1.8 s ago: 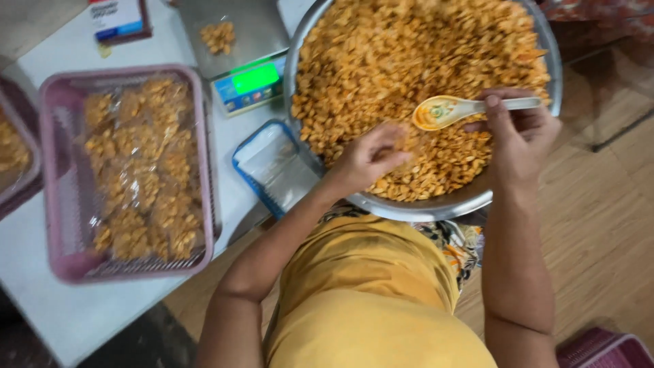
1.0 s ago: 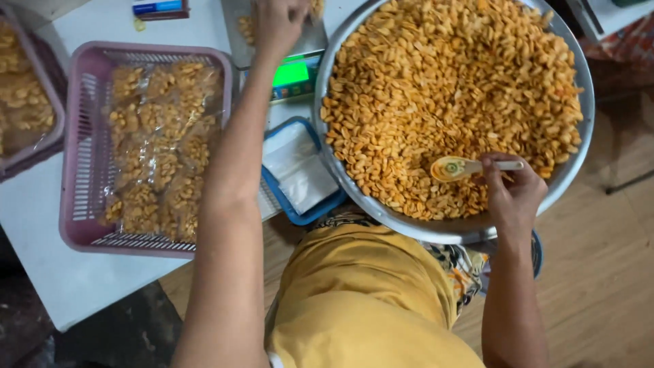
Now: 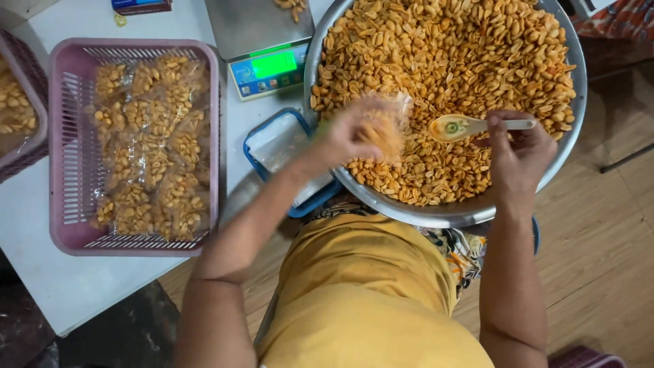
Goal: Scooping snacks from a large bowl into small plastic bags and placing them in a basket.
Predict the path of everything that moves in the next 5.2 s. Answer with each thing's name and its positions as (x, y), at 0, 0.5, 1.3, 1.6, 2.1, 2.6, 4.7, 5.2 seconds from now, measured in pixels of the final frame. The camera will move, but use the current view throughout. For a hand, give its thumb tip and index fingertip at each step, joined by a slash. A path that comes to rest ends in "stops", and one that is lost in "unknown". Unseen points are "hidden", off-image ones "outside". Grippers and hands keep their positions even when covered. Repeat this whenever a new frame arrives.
white plastic soup spoon: (470, 127) (482, 114) (454, 141) (480, 138) (462, 152) (455, 140) (461, 140) (450, 132)
small clear snack bag: (380, 128) (408, 159) (102, 210) (107, 210) stops
small clear snack bag: (291, 7) (291, 7) (291, 7) (291, 7) (291, 7) (291, 7) (281, 40) (180, 74)
small clear snack bag: hidden hidden hidden hidden (290, 153) (355, 157) hidden hidden
left hand: (384, 148)/(391, 106) (400, 176)/(412, 142) (105, 214)/(99, 213) (250, 164)/(238, 151) (293, 156)/(292, 162) (363, 162)/(362, 157) (235, 17)/(228, 31) (224, 146)/(200, 128)
right hand: (494, 114)/(489, 118) (513, 102)/(508, 106) (477, 134)/(472, 130) (505, 126)/(498, 125) (462, 149)/(461, 146) (471, 130)/(470, 131) (483, 133)/(478, 129) (472, 121)/(464, 123)

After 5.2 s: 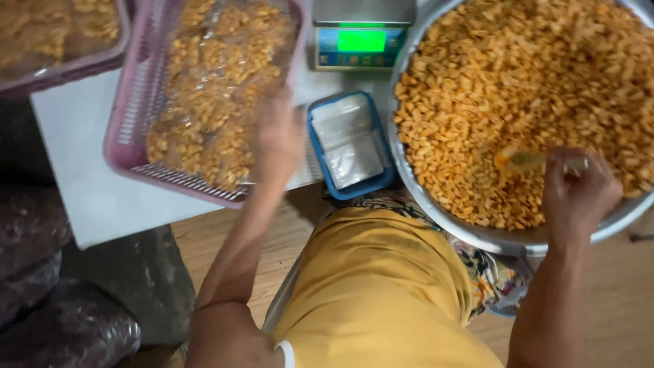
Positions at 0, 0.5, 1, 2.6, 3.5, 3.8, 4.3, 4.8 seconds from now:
white plastic soup spoon: (533, 160) (521, 152) (528, 161) (561, 162) (526, 148) (577, 150) (573, 149) (575, 155)
small clear snack bag: hidden outside outside outside (473, 113) (494, 165) (495, 176) (486, 161)
small clear snack bag: hidden (349, 127) (413, 149) outside outside stops
left hand: (303, 111)/(288, 86) (353, 138)/(347, 141) (416, 145)/(425, 137) outside (440, 151)/(457, 97) (461, 180)/(486, 148) (469, 192)/(498, 156) (456, 174)/(488, 144)
right hand: (563, 156)/(553, 155) (525, 154)/(521, 148) (546, 153)/(544, 152) (592, 152)/(583, 155) (544, 144)/(544, 140) (613, 145)/(607, 146) (612, 143)/(610, 145) (615, 148)/(612, 150)

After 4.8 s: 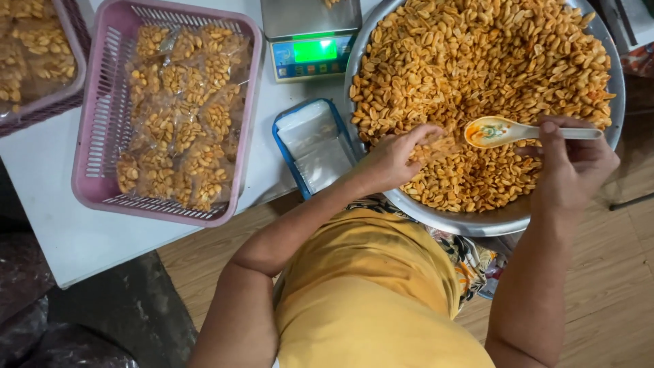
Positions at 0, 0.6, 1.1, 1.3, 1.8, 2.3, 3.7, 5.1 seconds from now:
white plastic soup spoon: (516, 132) (495, 155) (524, 79) (480, 105) (486, 127) (500, 117) (475, 139) (468, 145)
small clear snack bag: (434, 148) (146, 50) (142, 70) stops
small clear snack bag: (331, 3) (331, 3) (331, 3) (331, 3) (331, 3) (331, 3) (349, 37) (424, 189)
small clear snack bag: hidden hidden hidden (314, 137) (386, 134) (453, 136) outside outside
left hand: (416, 165)/(439, 132) (130, 60)/(143, 66) (335, 165)/(317, 141) (322, 152)/(315, 152) (384, 145)/(387, 141) (441, 155)/(449, 132) (342, 6)/(344, 6) (419, 159)/(438, 177)
right hand: (548, 120)/(547, 123) (518, 144)/(514, 146) (534, 71)/(515, 64) (481, 102)/(476, 104) (506, 118)/(504, 118) (510, 116)/(508, 114) (490, 129)/(487, 128) (488, 137)/(486, 137)

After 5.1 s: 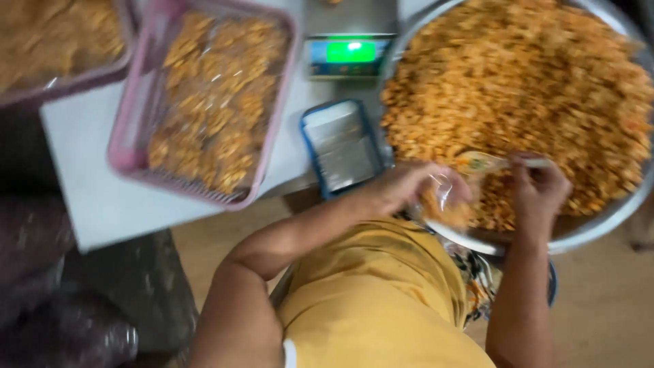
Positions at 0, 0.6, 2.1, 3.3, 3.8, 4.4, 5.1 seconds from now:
white plastic soup spoon: (495, 163) (505, 150) (530, 140) (509, 156) (506, 163) (512, 162) (501, 164)
small clear snack bag: (446, 201) (169, 120) (169, 120) (169, 120) (169, 120) (169, 120) hidden
small clear snack bag: (333, 2) (333, 2) (333, 2) (357, 7) (467, 165) (487, 165) (169, 104)
small clear snack bag: hidden hidden (478, 152) (400, 1) stops
left hand: (444, 170)/(462, 190) (270, 107)/(252, 85) (465, 170)/(478, 143) outside (469, 152)/(482, 150) (490, 160)/(514, 141) (169, 134)/(162, 108)
right hand: (516, 157)/(515, 157) (526, 134)/(519, 157) (548, 141)/(538, 143) (531, 147)/(526, 148) (519, 156)/(515, 157) stops

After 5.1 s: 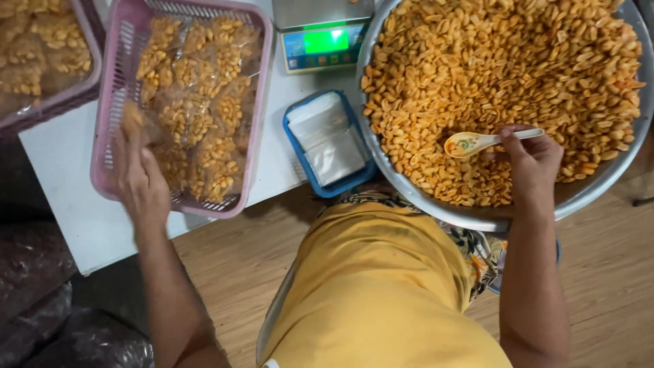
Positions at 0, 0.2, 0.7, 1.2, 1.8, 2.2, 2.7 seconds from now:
white plastic soup spoon: (484, 141) (488, 132) (488, 96) (477, 127) (512, 114) (550, 103) (490, 128)
small clear snack bag: (138, 121) (147, 150) stops
small clear snack bag: hidden hidden (327, 131) (397, 134) (467, 132) (465, 144) outside
left hand: (142, 151)/(132, 125) (191, 135)/(155, 116) (337, 144)/(324, 151) (400, 142)/(396, 143) (457, 148)/(466, 122) (468, 143)/(468, 139) outside
right hand: (502, 129)/(499, 131) (506, 119)/(502, 124) (483, 95)/(478, 92) (483, 122)/(481, 124) (518, 121)/(513, 118) (580, 92)/(575, 93) (512, 121)/(507, 118)

